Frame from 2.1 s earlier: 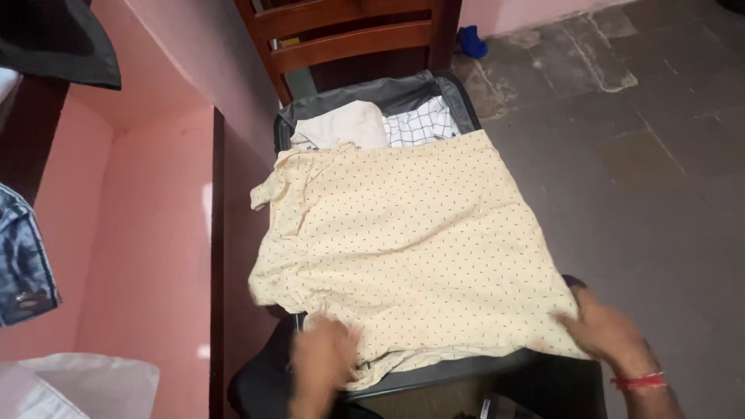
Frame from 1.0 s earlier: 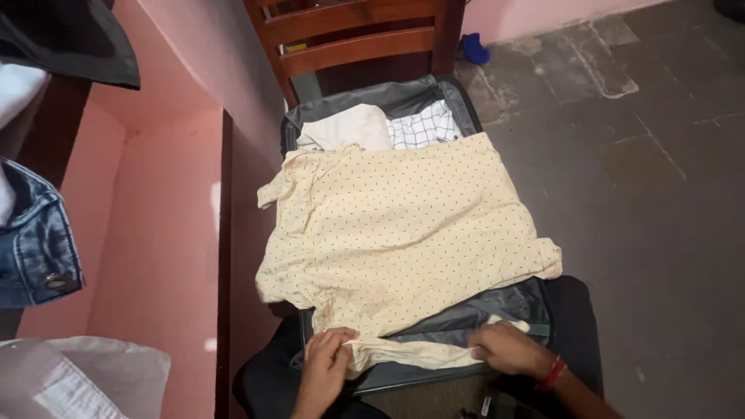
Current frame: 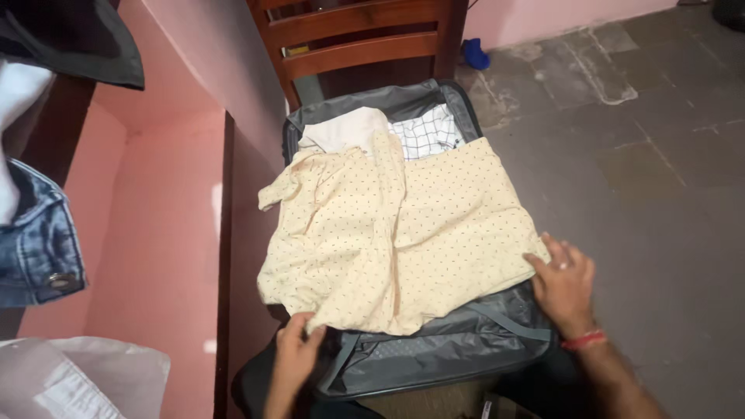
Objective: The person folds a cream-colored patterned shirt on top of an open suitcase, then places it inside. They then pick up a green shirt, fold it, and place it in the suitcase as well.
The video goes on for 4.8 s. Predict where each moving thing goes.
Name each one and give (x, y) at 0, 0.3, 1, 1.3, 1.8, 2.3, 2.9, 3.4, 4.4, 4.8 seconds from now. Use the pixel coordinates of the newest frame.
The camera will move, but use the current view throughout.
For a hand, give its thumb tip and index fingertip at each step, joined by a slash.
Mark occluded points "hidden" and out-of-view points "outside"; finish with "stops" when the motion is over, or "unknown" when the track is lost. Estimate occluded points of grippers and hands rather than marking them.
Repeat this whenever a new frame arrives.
cream dotted shirt: (402, 235) (414, 247) (427, 288) (423, 285) (418, 277) (411, 283) (413, 288) (414, 288) (420, 285) (422, 286)
left hand: (324, 328)/(315, 317) (278, 341)/(275, 328) (283, 368)/(288, 373) (286, 236)/(280, 236) (275, 217)/(271, 220) (340, 324)/(336, 321) (309, 343)/(313, 346) (317, 352)/(309, 341) (383, 215)/(361, 214) (375, 206)/(379, 201)
right hand: (540, 274)/(531, 254) (574, 285)/(571, 271) (578, 352)/(567, 330) (524, 187)/(522, 175) (514, 169)/(511, 161) (393, 212)/(409, 192) (428, 189)/(416, 180) (461, 184)/(421, 177) (407, 192)/(403, 175) (412, 168)/(415, 150)

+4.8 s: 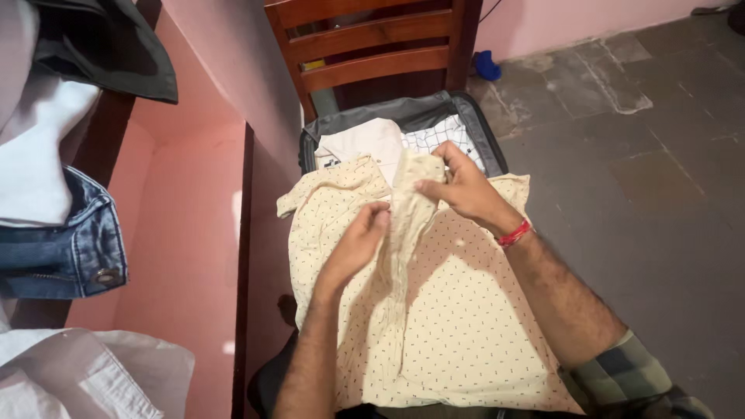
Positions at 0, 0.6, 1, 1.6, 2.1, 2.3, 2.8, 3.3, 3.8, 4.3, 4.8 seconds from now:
cream dotted shirt: (433, 297) (429, 293) (427, 291) (423, 277) (426, 274) (425, 272) (427, 273) (418, 263) (421, 271) (420, 271) (422, 264)
left hand: (386, 218)/(391, 213) (375, 264)/(372, 258) (342, 286)/(345, 294) (336, 330)/(319, 335) (304, 369)/(302, 362) (292, 362)/(283, 351) (289, 356)/(296, 346) (296, 324)/(292, 314) (291, 344)/(296, 338) (335, 303)/(326, 300) (309, 256)/(308, 252)
right hand: (422, 182)/(426, 164) (435, 156)/(437, 129) (431, 138)/(433, 120) (500, 340)/(505, 328) (598, 358)/(582, 349) (630, 324)/(621, 318) (607, 285)/(608, 285) (563, 259)/(577, 259) (577, 280)/(573, 285) (527, 287)/(520, 278) (526, 277)/(527, 273)

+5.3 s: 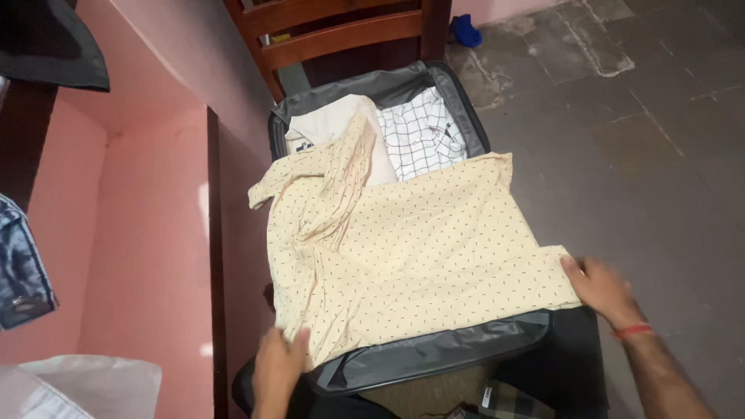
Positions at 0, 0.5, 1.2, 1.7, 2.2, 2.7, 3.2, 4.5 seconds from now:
left hand: (304, 331)/(282, 337) (275, 337)/(273, 334) (417, 359)/(397, 306) (373, 352)/(343, 342) (339, 339)/(343, 336) (315, 347)/(317, 318) (306, 347)/(314, 316) (309, 346)/(314, 319)
right hand: (565, 261)/(580, 269) (607, 248)/(603, 250) (455, 338)/(453, 285) (459, 337)/(469, 312) (482, 304)/(481, 303) (516, 279)/(500, 263) (531, 273)/(507, 259) (582, 261)/(574, 249)

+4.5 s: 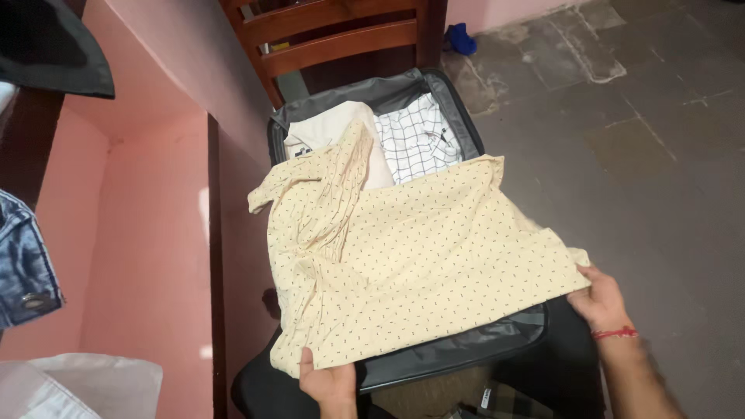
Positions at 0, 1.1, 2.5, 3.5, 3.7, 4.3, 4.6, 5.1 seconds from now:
cream dotted shirt: (407, 262) (401, 260) (391, 257) (401, 260) stops
left hand: (308, 347)/(314, 321) (320, 352)/(322, 343) (310, 336)/(302, 320) (299, 352)/(307, 336) (300, 356)/(309, 341) (316, 366)/(314, 345) (348, 333)/(340, 320) (381, 342)/(356, 313)
right hand: (579, 264)/(571, 252) (528, 257)/(536, 242) (346, 174)/(331, 159) (543, 201)/(537, 192) (566, 225)/(566, 224) (556, 301)/(549, 287) (556, 264)/(555, 255) (521, 264)/(536, 249)

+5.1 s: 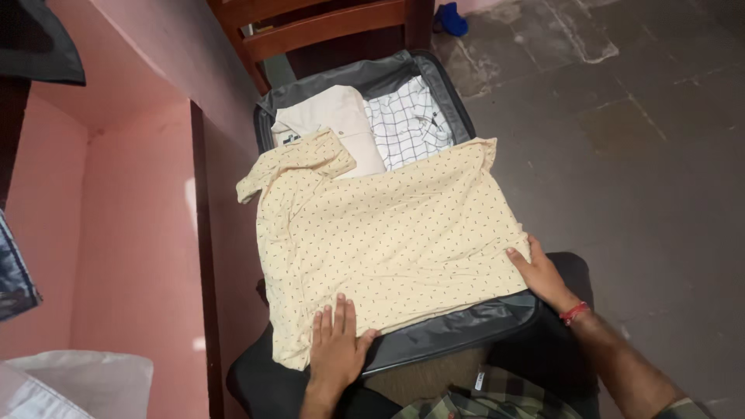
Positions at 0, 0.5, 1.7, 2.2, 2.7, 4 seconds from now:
cream dotted shirt: (390, 247) (384, 248) (390, 245) (387, 243) (394, 268) (396, 266)
left hand: (372, 331)/(346, 303) (314, 336)/(302, 319) (254, 214)/(255, 212) (246, 213)/(249, 209) (263, 280)/(268, 279) (285, 257)/(264, 278)
right hand: (510, 248)/(525, 234) (506, 253)/(532, 228) (487, 148)/(485, 137) (500, 135)/(500, 126) (542, 210)/(531, 200) (507, 191)/(511, 187)

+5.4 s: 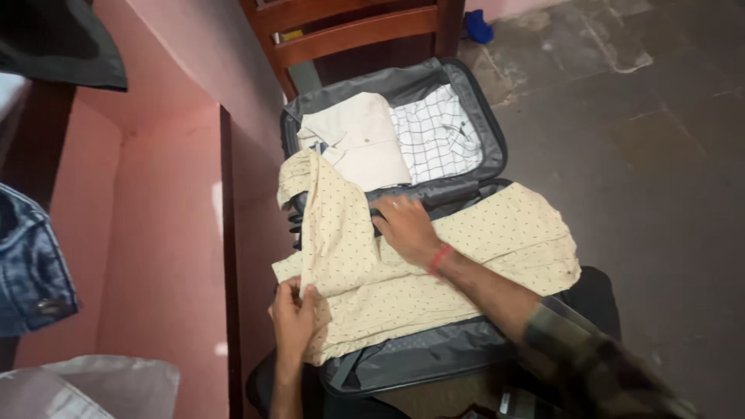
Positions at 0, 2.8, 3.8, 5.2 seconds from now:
cream dotted shirt: (413, 284) (414, 276) (419, 274) (422, 270)
right hand: (375, 220)/(374, 207) (448, 319)/(433, 320) (547, 281)/(527, 258) (543, 197)/(546, 178)

